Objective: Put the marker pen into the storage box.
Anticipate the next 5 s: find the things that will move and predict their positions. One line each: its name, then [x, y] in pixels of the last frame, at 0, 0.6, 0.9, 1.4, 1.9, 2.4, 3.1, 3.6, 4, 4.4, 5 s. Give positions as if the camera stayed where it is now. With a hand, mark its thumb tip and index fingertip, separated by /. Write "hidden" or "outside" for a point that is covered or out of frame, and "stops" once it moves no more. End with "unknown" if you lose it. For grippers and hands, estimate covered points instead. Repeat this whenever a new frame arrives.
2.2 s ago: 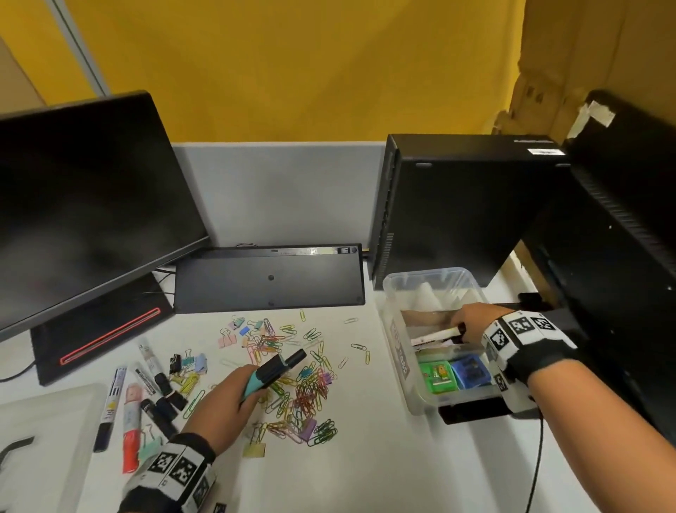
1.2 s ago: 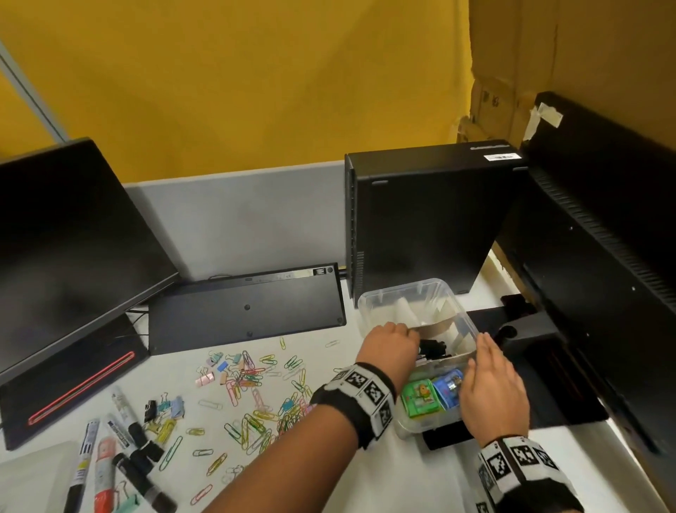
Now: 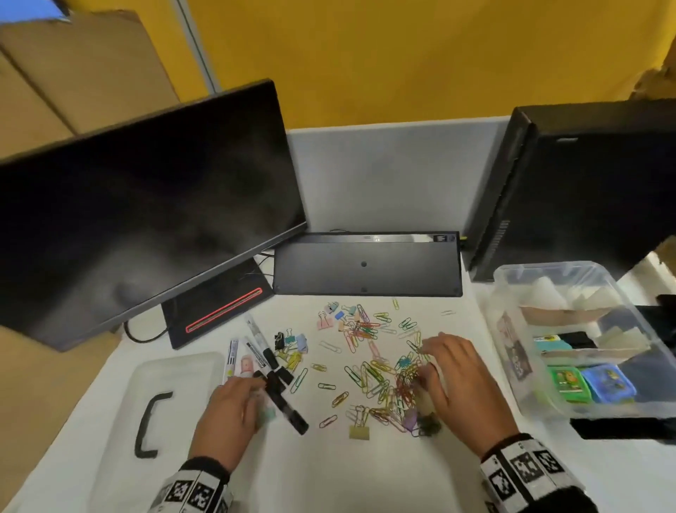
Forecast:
red-capped marker: [247, 367] [247, 367] [247, 367] [252, 420] [262, 420] [250, 387] [232, 376] [246, 312] [385, 342] [434, 347] [413, 348]
black-capped marker with purple label: [231, 360] [231, 360] [235, 393] [250, 411] [260, 410] [244, 394] [227, 385] [237, 329] [372, 328] [412, 336] [393, 340]
black marker: [282, 403] [271, 391] [293, 370] [269, 369] [273, 369] [275, 334] [254, 354] [346, 337] [422, 369] [487, 335] [597, 306]
white marker with black cap: [262, 343] [262, 343] [262, 343] [262, 343] [262, 343] [259, 331] [252, 344] [319, 347] [396, 387] [460, 359] [434, 344]
white marker with black lettering: [262, 362] [262, 362] [262, 362] [262, 362] [262, 362] hidden hidden hidden hidden hidden [581, 326]
left hand: [255, 396]/[269, 387] [234, 382]/[244, 369] [236, 383]/[251, 371] [233, 423]/[252, 408] [238, 417]/[254, 407] [201, 415]/[238, 388] [183, 425]/[219, 384] [238, 341]/[244, 328] [385, 361]/[382, 329] [439, 369]/[432, 362] [421, 368]/[414, 355]
right hand: [432, 367]/[419, 356] [285, 406]/[286, 395] [296, 395]/[301, 389] [277, 381]/[283, 368] [283, 381]/[289, 370] [272, 352]/[278, 350] [279, 360]/[271, 342] [370, 353]/[357, 330] [485, 396]/[455, 372] [521, 354]/[516, 347] [645, 323]/[632, 326]

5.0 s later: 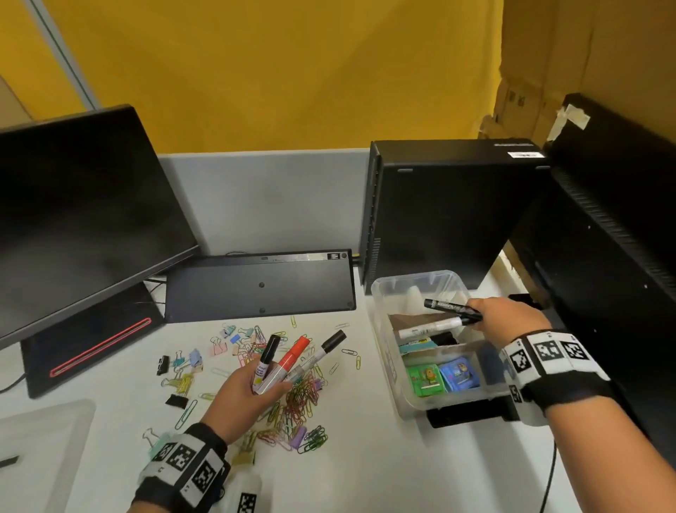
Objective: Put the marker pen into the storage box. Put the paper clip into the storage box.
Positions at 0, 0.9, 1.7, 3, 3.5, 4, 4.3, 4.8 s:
red-capped marker: [284, 364] [314, 369] [443, 312] [429, 347] stops
black-capped marker with purple label: [265, 359] [299, 364] [438, 326] [416, 334] stops
black marker: [452, 308] [435, 340] [435, 340] hidden hidden hidden hidden hidden
white marker with black cap: [315, 358] [344, 363] hidden hidden hidden hidden hidden hidden
white marker with black lettering: [435, 327] [425, 337] hidden hidden hidden hidden hidden hidden
gold binder clip: [244, 456] [244, 456] [244, 456] [244, 456] [244, 456] [239, 442] [242, 436] [317, 402]
left hand: [291, 382]/[288, 370] [321, 387]/[316, 363] [427, 326]/[423, 313] [386, 353]/[395, 347] [183, 429]/[193, 416] [177, 409]/[189, 392] [180, 402]/[189, 388] [145, 413]/[159, 410]
right hand: [476, 319]/[468, 323] [477, 332]/[471, 313] [484, 353]/[491, 329] [477, 361]/[489, 333] [357, 378]/[347, 360] [250, 480]/[241, 467] [238, 464]/[233, 456] [311, 401]/[302, 398]

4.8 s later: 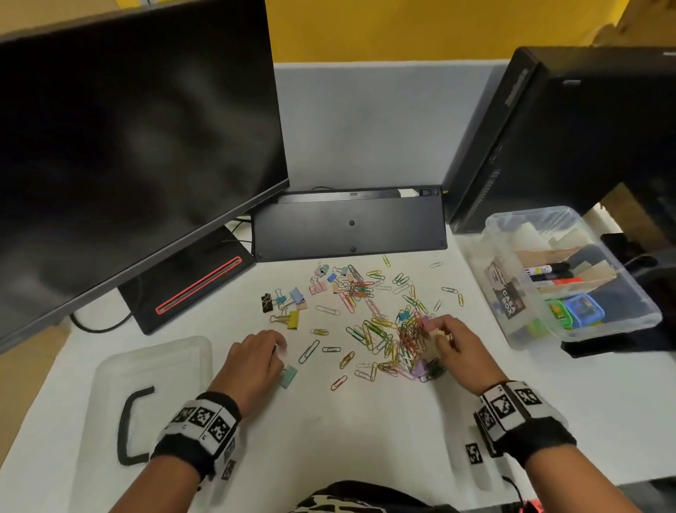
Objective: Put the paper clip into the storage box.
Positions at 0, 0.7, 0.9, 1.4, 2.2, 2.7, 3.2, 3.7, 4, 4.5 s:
large mint binder clip: [287, 377] [296, 374] [314, 356] [356, 339] [363, 331] [381, 331] [504, 232] hidden hidden hidden
large black binder clip: [299, 344] [303, 354] [304, 357] [350, 340] [357, 334] [376, 333] [500, 234] hidden hidden hidden
purple binder clip: [419, 369] [436, 341] [442, 332] [440, 323] hidden hidden hidden hidden hidden hidden
left hand: [278, 347]/[288, 344] [304, 382]/[307, 358] [326, 364]/[318, 344] [370, 341]/[357, 335] [372, 334]/[365, 328] [394, 337]/[384, 326] [517, 240]/[502, 226] [535, 237]/[527, 227] [504, 263]/[511, 249] [304, 348]/[306, 326]
right hand: [437, 335]/[426, 332] [438, 350]/[419, 327] [450, 343]/[442, 328] [445, 325]/[447, 321] [552, 240]/[564, 235] [605, 278]/[626, 261] [607, 284]/[617, 257] [606, 278]/[609, 252] [596, 282]/[609, 254] [449, 304]/[437, 287]

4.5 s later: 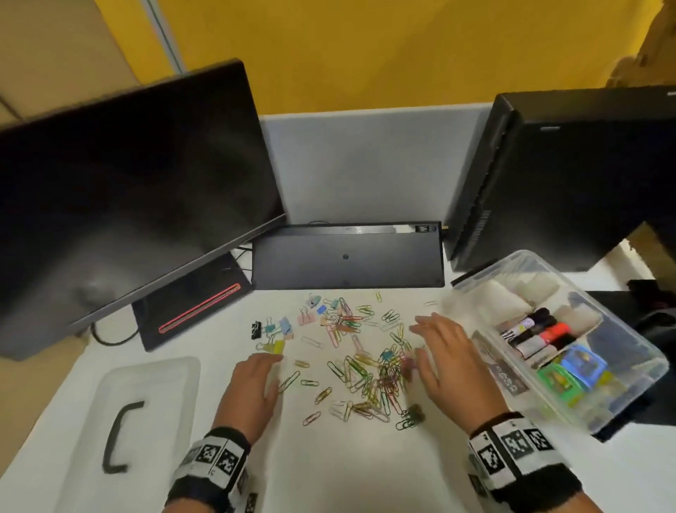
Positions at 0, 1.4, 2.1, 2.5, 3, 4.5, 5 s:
light blue binder clip: [284, 325] [286, 322] [275, 332] [277, 341] [307, 350] hidden hidden
left hand: [278, 378]/[285, 356] [286, 323]/[283, 306] [280, 332]/[274, 320] [281, 343]/[275, 329] [311, 352]/[306, 338] [533, 297]/[532, 295] [422, 304]/[432, 303]
right hand: [419, 349]/[412, 329] [315, 324]/[316, 312] [414, 353]/[421, 350] [421, 351]/[428, 357] [526, 272]/[536, 275] [597, 347]/[620, 329] [586, 347]/[620, 320]

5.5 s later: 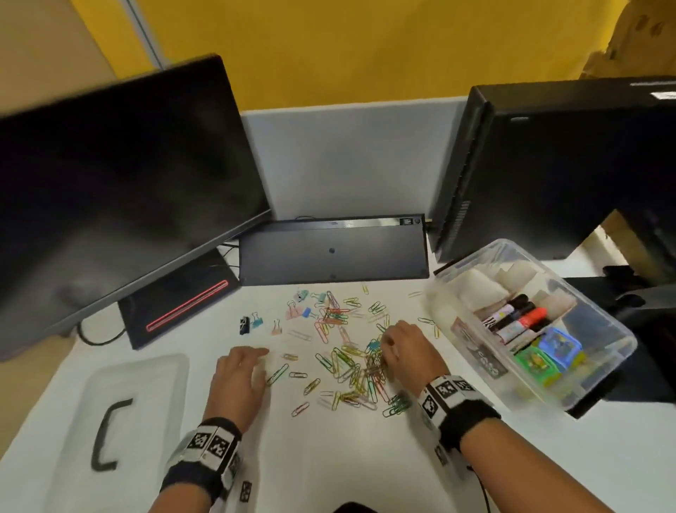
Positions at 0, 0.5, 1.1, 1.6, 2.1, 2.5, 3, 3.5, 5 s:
small black binder clip: [244, 325] [246, 325] [227, 350] [225, 348] [223, 346] [221, 344] hidden hidden hidden
small teal binder clip: [257, 322] [257, 322] [257, 322] [257, 322] [257, 322] [257, 322] [258, 321] [259, 323] [308, 348]
left hand: [262, 371]/[268, 354] [248, 333]/[249, 311] [236, 349]/[235, 345] [252, 359]/[253, 352] [243, 350]/[240, 350] [234, 337]/[235, 335] [256, 321]/[259, 309] [260, 325]/[256, 318] [310, 354]/[309, 347]
right hand: [385, 340]/[383, 341] [369, 346]/[371, 343] [389, 340]/[381, 335] [282, 330]/[276, 323] [273, 333]/[273, 325] [309, 318]/[305, 315] [290, 308]/[296, 301] [293, 321]/[297, 325] [549, 297]/[546, 287]

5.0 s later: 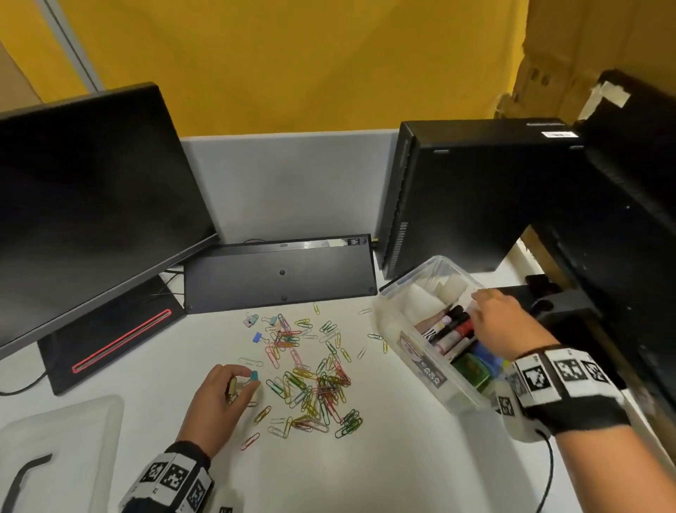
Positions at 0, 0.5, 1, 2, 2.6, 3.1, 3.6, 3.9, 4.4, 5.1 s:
small teal binder clip: [254, 376] [401, 302] hidden hidden hidden hidden hidden hidden hidden hidden
small pale patterned binder clip: [250, 320] [250, 320] [250, 320] [250, 320] [250, 320] [253, 320] [247, 326] [244, 329] [201, 346] [234, 372]
small mint binder clip: [271, 320] [271, 320] [271, 320] [271, 320] [271, 320] [271, 320] [271, 320] [270, 324] [306, 318] hidden
left hand: [255, 382]/[253, 375] [404, 306]/[397, 297] [448, 287]/[451, 274] [247, 365]/[253, 347] [250, 356]/[260, 338] [238, 312]/[247, 310] [249, 327]/[249, 313] [243, 322]/[244, 316] [197, 334]/[215, 335] [229, 358]/[250, 365]
right hand: [473, 307]/[471, 298] [494, 327]/[509, 303] [489, 327]/[512, 301] [325, 350]/[317, 340] [277, 333]/[272, 330] [279, 334]/[276, 326] [286, 314]/[283, 316] [268, 327]/[272, 312] [305, 308]/[296, 316] [434, 276]/[437, 275]

